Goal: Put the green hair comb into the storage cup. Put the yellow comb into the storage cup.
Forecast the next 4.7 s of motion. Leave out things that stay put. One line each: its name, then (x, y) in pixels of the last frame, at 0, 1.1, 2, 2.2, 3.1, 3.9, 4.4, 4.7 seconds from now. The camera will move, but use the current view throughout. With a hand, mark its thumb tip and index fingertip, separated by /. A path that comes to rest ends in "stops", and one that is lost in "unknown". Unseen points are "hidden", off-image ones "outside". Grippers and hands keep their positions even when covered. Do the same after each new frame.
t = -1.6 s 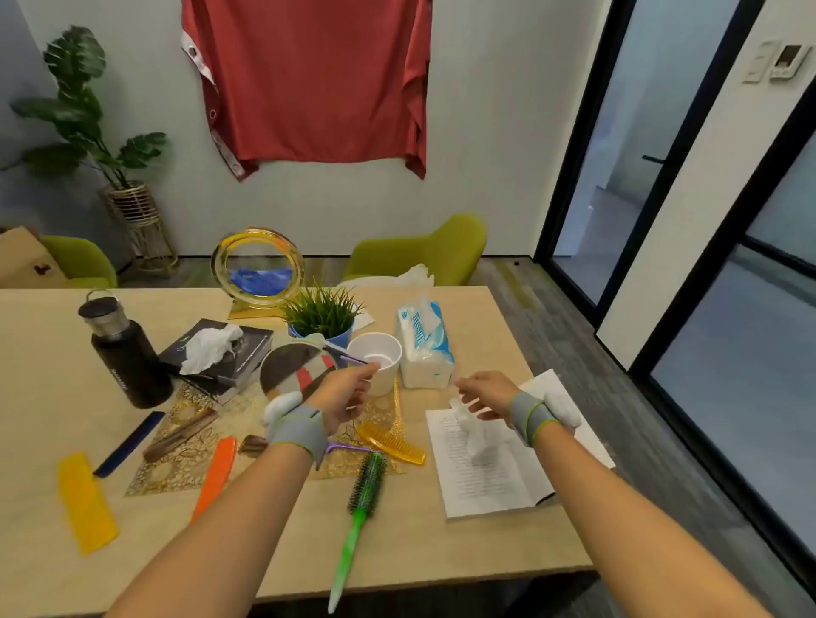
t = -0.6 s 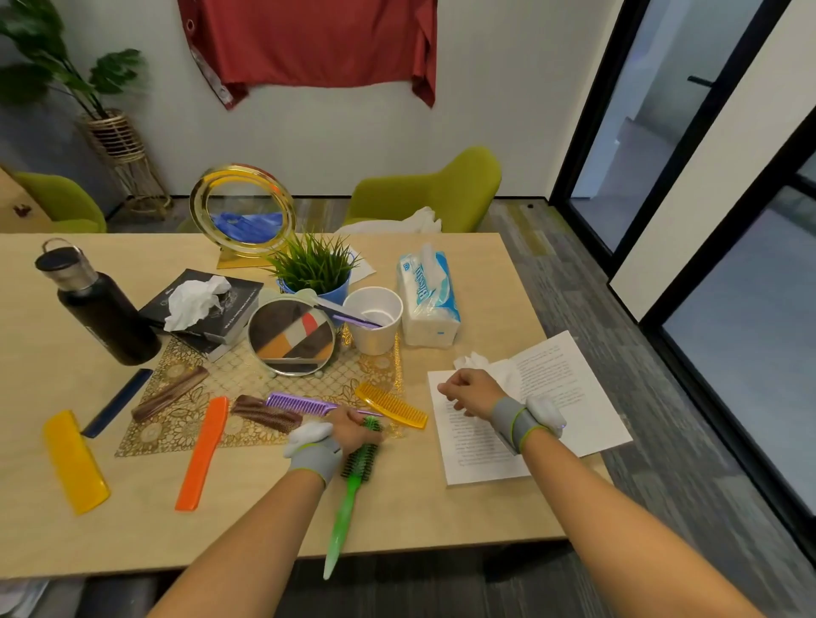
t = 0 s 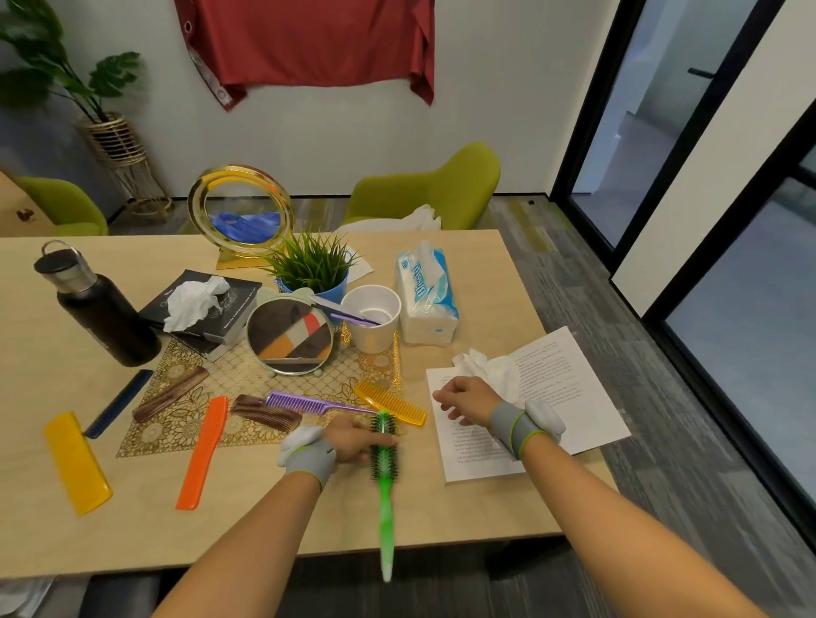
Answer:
green round hair brush: (385, 491) (408, 314) (385, 275) (381, 276) (371, 273) stops
small yellow comb: (390, 404) (390, 404) (390, 404) (390, 404) (395, 402) (388, 396) (381, 370) (365, 329)
left hand: (397, 438)/(375, 438) (360, 342)/(361, 347) (341, 351)/(340, 357) (336, 350)/(337, 354) (378, 400)/(384, 383) (386, 413)/(374, 393) (390, 386)/(381, 387) (385, 353)/(380, 353)
right hand: (432, 391)/(444, 401) (400, 312)/(405, 300) (377, 270)/(401, 267) (373, 266)/(393, 271) (409, 267)/(403, 287) (437, 283)/(422, 308) (420, 304)/(420, 316) (385, 326)/(391, 325)

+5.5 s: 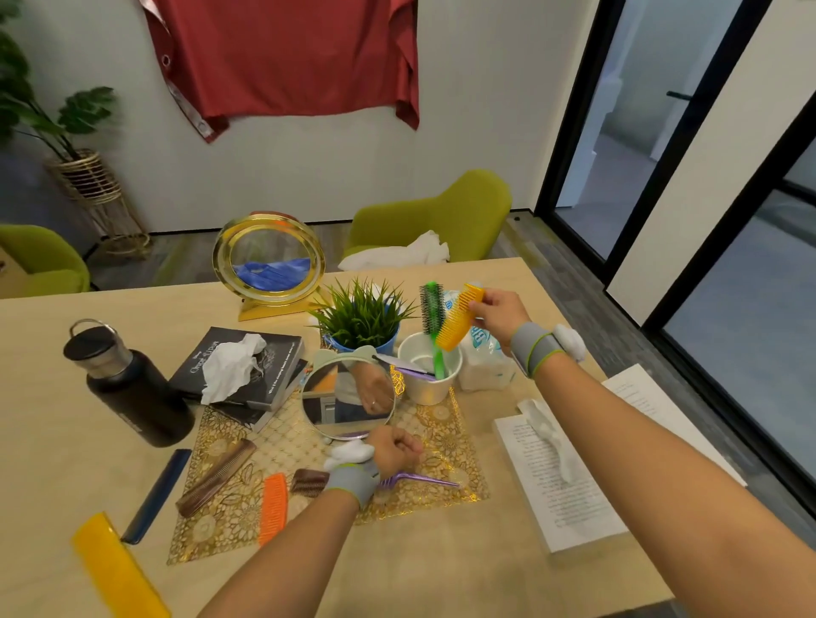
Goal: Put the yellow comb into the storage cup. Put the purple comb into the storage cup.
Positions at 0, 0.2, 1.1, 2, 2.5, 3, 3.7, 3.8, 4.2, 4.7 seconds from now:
small yellow comb: (459, 319) (453, 338) (477, 330) stops
purple tail comb: (398, 477) (398, 477) (401, 462) (442, 427) (464, 396) (477, 320) (451, 321) (447, 320) (420, 314) (420, 314)
brown comb: (315, 482) (315, 482) (315, 482) (315, 482) (315, 482) (315, 482) (315, 482) (315, 482) (315, 482) (361, 477)
left hand: (413, 463)/(411, 455) (410, 460)/(414, 454) (390, 483)/(373, 462) (439, 447)/(421, 448) (451, 417)/(438, 416) (391, 456)/(389, 447) (384, 461)/(378, 452) (380, 464)/(375, 455) (351, 493)/(353, 477) (356, 497)/(348, 475)
right hand: (471, 308)/(464, 305) (462, 324)/(455, 324) (431, 309)/(426, 303) (419, 350)/(423, 357) (446, 404)/(442, 397) (467, 340)/(470, 335) (445, 339)/(446, 338) (439, 337)/(442, 339) stops

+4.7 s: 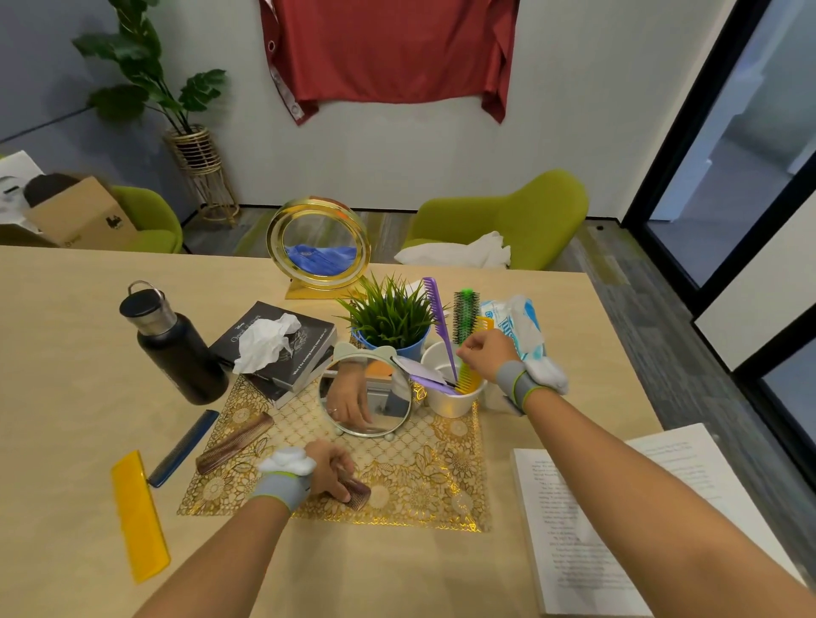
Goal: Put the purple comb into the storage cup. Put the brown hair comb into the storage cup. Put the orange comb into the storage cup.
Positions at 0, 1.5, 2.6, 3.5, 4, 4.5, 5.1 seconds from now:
brown comb: (342, 486) (410, 420) (470, 353) (463, 353) stops
orange comb: (259, 484) (259, 484) (259, 484) (259, 484) (249, 528) (240, 511) (224, 459)
left hand: (352, 497)/(351, 472) (423, 413)/(417, 409) (415, 406)/(403, 415) (336, 399)/(333, 417) (277, 483)/(260, 487) (293, 477)/(266, 470) (302, 429)/(295, 426)
right hand: (461, 349)/(463, 355) (421, 377)/(426, 385) (478, 325)/(475, 322) (383, 341)/(381, 347) (306, 398)/(305, 407) (307, 414)/(309, 420) (287, 403)/(298, 400)

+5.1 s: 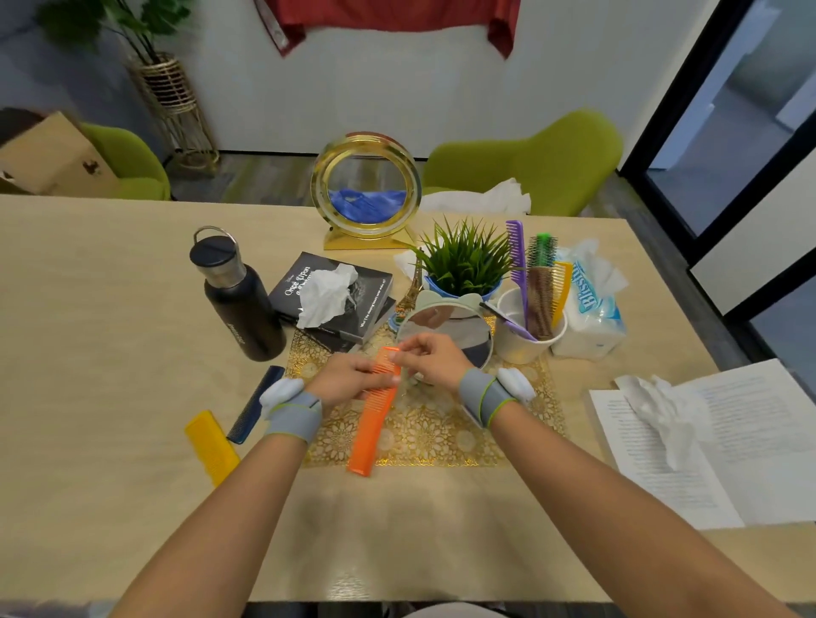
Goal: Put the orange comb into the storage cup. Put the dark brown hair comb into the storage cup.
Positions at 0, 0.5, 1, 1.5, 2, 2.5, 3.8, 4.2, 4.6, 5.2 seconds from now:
orange comb: (375, 410) (430, 324) (571, 213) (583, 261) (543, 295) stops
dark brown comb: (318, 401) (318, 401) (318, 401) (318, 401) (318, 401) (318, 401) (312, 399) (325, 385) (365, 341) (544, 238)
left hand: (399, 380)/(392, 377) (429, 342)/(423, 338) (470, 311)/(466, 308) (487, 289)/(485, 297) (481, 300)/(483, 313) (429, 307)/(431, 317) (323, 399)/(302, 394) (339, 385)/(324, 383) (373, 338)/(360, 336) (442, 313)/(436, 316)
right hand: (386, 354)/(394, 351) (453, 269)/(456, 276) (617, 189)/(618, 195) (596, 223)/(596, 227) (565, 239)/(568, 222) (501, 240)/(491, 242) (402, 291)/(400, 298) (386, 296)/(385, 303) (382, 303)/(390, 297) (571, 210)/(576, 212)

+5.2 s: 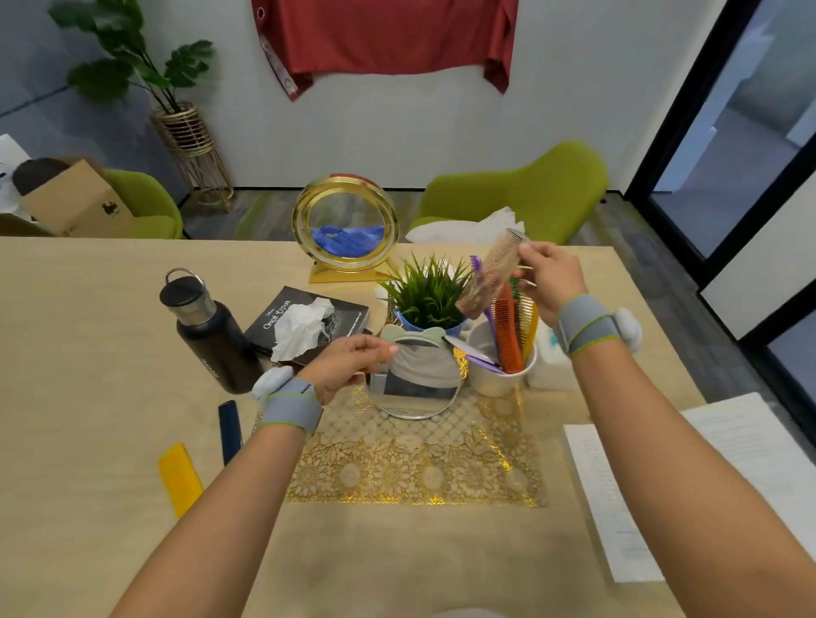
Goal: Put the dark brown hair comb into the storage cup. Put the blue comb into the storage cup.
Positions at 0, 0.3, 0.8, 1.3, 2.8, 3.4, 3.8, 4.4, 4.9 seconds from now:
dark brown comb: (491, 274) (524, 301) (509, 334) hidden (501, 332) stops
dark blue comb: (229, 431) (229, 431) (229, 431) (229, 431) (231, 414) (319, 362) (363, 349) (507, 272) (501, 336)
left hand: (396, 348)/(390, 352) (417, 341)/(413, 344) (408, 355)/(406, 355) (372, 369)/(370, 373) (240, 423)/(224, 435) (331, 367)/(317, 365) (372, 358)/(359, 352) (419, 326)/(413, 337) (414, 327)/(410, 341)
right hand: (520, 247)/(521, 248) (538, 274)/(537, 272) (506, 301)/(506, 298) (448, 315)/(446, 319) (342, 374)/(345, 377) (341, 357)/(345, 359) (371, 329)/(375, 328) (521, 256)/(523, 254) (505, 319)/(504, 316)

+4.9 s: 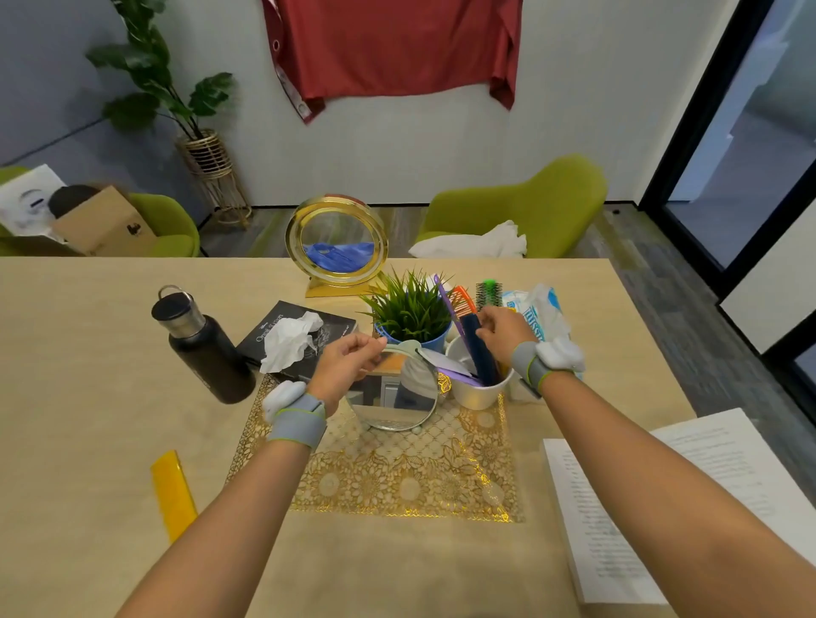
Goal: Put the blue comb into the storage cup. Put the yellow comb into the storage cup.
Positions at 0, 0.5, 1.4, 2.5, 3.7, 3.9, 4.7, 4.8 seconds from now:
large yellow comb: (175, 498) (175, 498) (174, 527) (156, 513) (434, 305) (481, 289) (492, 326) (486, 324)
left hand: (385, 339)/(379, 353) (369, 344)/(365, 358) (197, 451)/(192, 473) (202, 469)/(175, 481) (414, 337)/(402, 337) (423, 335)/(413, 339) (434, 341)/(425, 345) (432, 341)/(422, 346)
right hand: (481, 331)/(481, 328) (435, 315)/(441, 310) (293, 375)/(297, 377) (265, 391)/(273, 395) (481, 246)/(479, 262) (524, 237)/(521, 256) (484, 291)/(485, 296) (484, 302)/(484, 295)

